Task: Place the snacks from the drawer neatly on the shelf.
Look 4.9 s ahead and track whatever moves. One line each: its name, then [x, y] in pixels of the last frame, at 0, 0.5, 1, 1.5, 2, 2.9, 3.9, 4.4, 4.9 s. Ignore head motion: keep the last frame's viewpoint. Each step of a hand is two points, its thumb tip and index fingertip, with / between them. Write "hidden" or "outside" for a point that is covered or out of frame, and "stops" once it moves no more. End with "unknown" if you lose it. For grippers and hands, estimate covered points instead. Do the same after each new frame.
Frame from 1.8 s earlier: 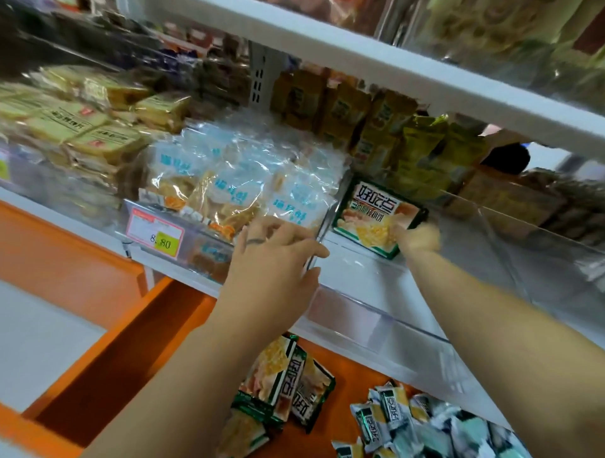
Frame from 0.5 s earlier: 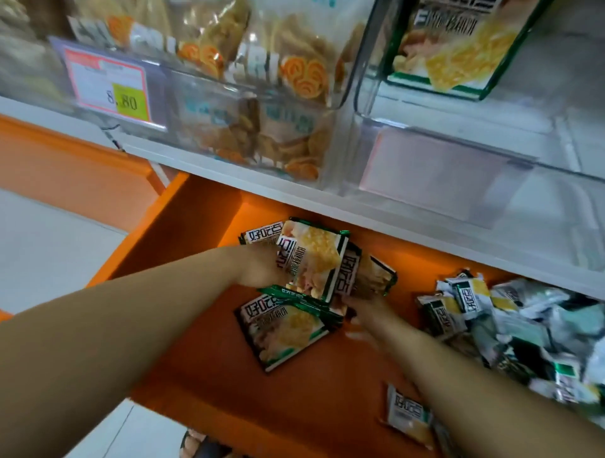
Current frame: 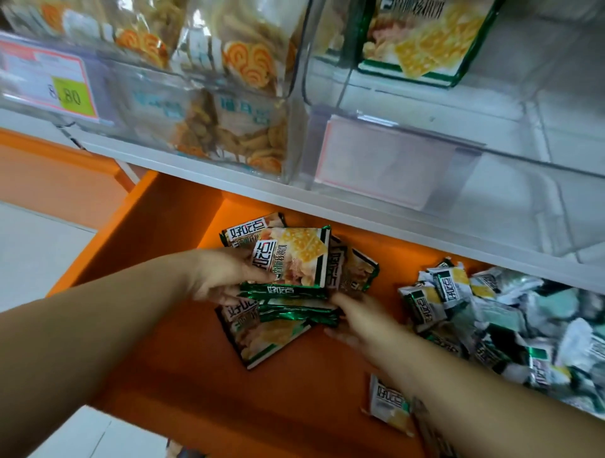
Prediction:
large green biscuit pack: hidden [300, 276] [332, 122] outside outside [420, 78] [415, 52] stops
large green biscuit pack: [307, 304] [500, 447] hidden outside outside stops
large green biscuit pack: [263, 332] [263, 332] [263, 332] [263, 332] [263, 332] [263, 332] [263, 332] [263, 332] [275, 326]
large green biscuit pack: [355, 271] [355, 271] [355, 271] [355, 271] [355, 271] [355, 271] [355, 271] [334, 270] [330, 281]
right hand: [326, 298]/[327, 294] [462, 363]/[448, 321] unknown

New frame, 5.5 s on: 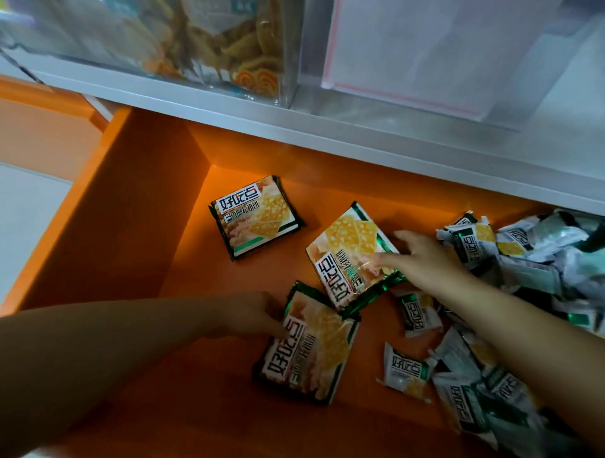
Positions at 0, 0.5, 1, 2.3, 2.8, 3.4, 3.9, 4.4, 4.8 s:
large green biscuit pack: [310, 344] [295, 252] [328, 241] outside outside outside stops
large green biscuit pack: [354, 259] [353, 268] [344, 289] outside outside outside stops
large green biscuit pack: [255, 216] [255, 216] [255, 216] [255, 216] [255, 216] [255, 216] [237, 235] [260, 263] [258, 304]
left hand: [288, 330]/[286, 318] [302, 243]/[305, 241] [321, 301]/[332, 200] [313, 22]/outside outside [88, 209]/[113, 183] [128, 219]/[142, 201] [135, 225]/[151, 205] [133, 219]/[149, 198]
right hand: [370, 250]/[387, 224] [361, 313]/[358, 301] [377, 303]/[409, 245] outside unknown

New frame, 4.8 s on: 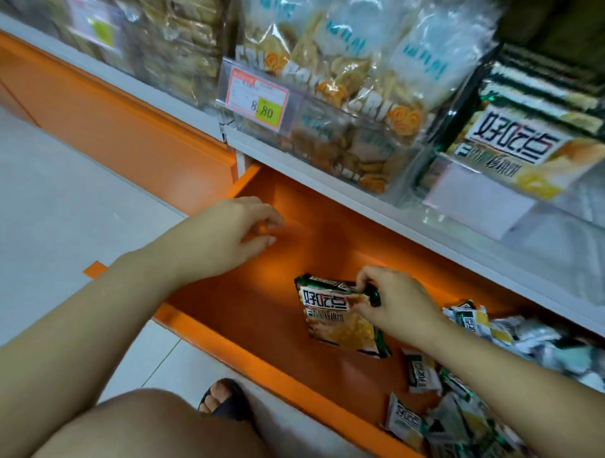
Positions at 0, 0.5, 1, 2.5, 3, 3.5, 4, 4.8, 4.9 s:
large green biscuit pack: [340, 316] outside [510, 186] [444, 172] stops
handful of small green-white snack packets: hidden hidden hidden hidden [540, 431] [540, 431] [548, 441] [558, 445] [560, 445]
left hand: [278, 236]/[286, 226] [477, 123]/[485, 82] [445, 155]/[467, 113] outside outside outside/[581, 376] outside outside outside
right hand: [350, 304]/[357, 291] outside [581, 186]/outside outside outside outside outside outside outside

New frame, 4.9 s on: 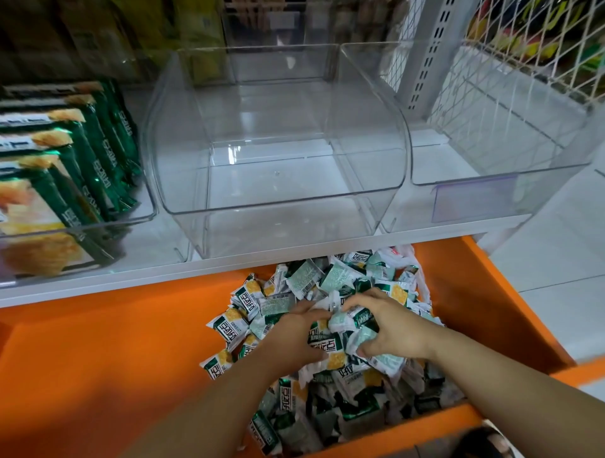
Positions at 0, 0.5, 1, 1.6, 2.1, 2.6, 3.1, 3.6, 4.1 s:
handful of small green-white snack packets: [324, 340] [317, 312] [230, 91] [250, 226] [238, 232] stops
handful of small green-white snack packets: [367, 338] [430, 330] [359, 63] [329, 180] [331, 205] stops
small green-white snack packet: hidden hidden hidden hidden [251, 195] [239, 187] [197, 110] [100, 142] [84, 128]
small green-white snack packet: hidden hidden hidden hidden [292, 201] [292, 201] [292, 201] [292, 201] [294, 170]
left hand: [327, 352]/[333, 307] [326, 349]/[348, 287] [239, 101]/[216, 2] [272, 175]/[289, 145] [202, 216]/[220, 181] [212, 225]/[224, 192] [182, 144]/[133, 60] [92, 159]/[76, 128] [100, 147]/[66, 117]
right hand: [353, 351]/[335, 308] [399, 346]/[385, 270] [324, 114]/outside [325, 171]/[316, 168] [329, 172]/[312, 170] [231, 208]/[222, 179] [221, 118]/[186, 41] [296, 178]/[246, 183] [285, 173]/[276, 149]

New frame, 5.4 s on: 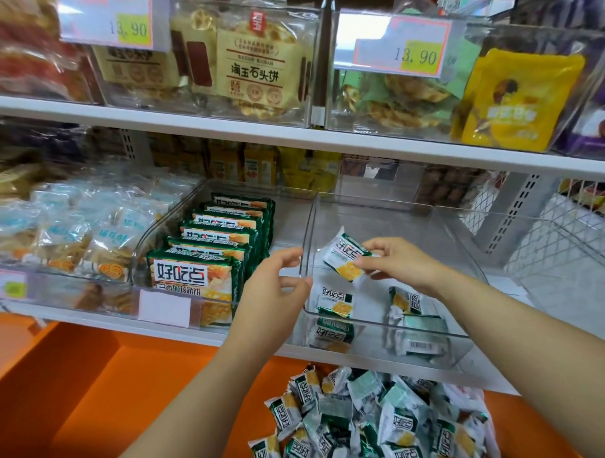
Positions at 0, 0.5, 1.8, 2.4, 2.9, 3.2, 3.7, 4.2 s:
small green-white snack packet: [346, 256] [329, 300] stops
small green-white snack packet: [335, 302] hidden [328, 310] stops
left hand: [309, 273]/[305, 245] [305, 279]/[309, 258] stops
right hand: [352, 262]/[349, 255] [334, 307]/[333, 300] [348, 326]/[322, 291] [329, 324]/[312, 296] [322, 325]/[313, 289] [325, 322]/[313, 296] [323, 305]/[319, 286] [333, 304]/[317, 290]

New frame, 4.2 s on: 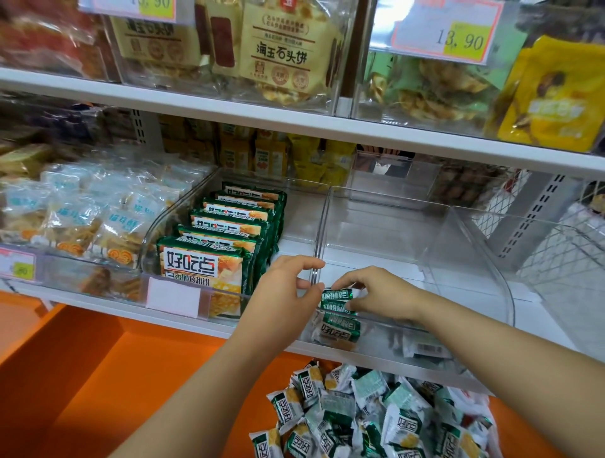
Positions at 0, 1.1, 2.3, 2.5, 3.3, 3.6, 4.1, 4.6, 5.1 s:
small green-white snack packet: hidden hidden hidden hidden [428, 338] [406, 279] [361, 306] [345, 298] [339, 287]
small green-white snack packet: hidden hidden hidden hidden hidden [433, 341] [433, 341] [429, 346] [414, 248]
left hand: [321, 277]/[326, 257] [320, 277]/[326, 258] [320, 278]/[327, 258] [322, 279]/[328, 261] [321, 279]/[328, 260] [328, 275]/[335, 255] [334, 280]/[338, 259] [321, 269]/[325, 256] [310, 259]/[316, 250]
right hand: [344, 301]/[328, 286] [345, 296]/[335, 283] [358, 300]/[343, 289] [360, 309]/[340, 294] [418, 345]/[398, 321] [404, 282]/[407, 269] [402, 287]/[398, 278] [415, 335]/[395, 322] [418, 247]/[444, 249]

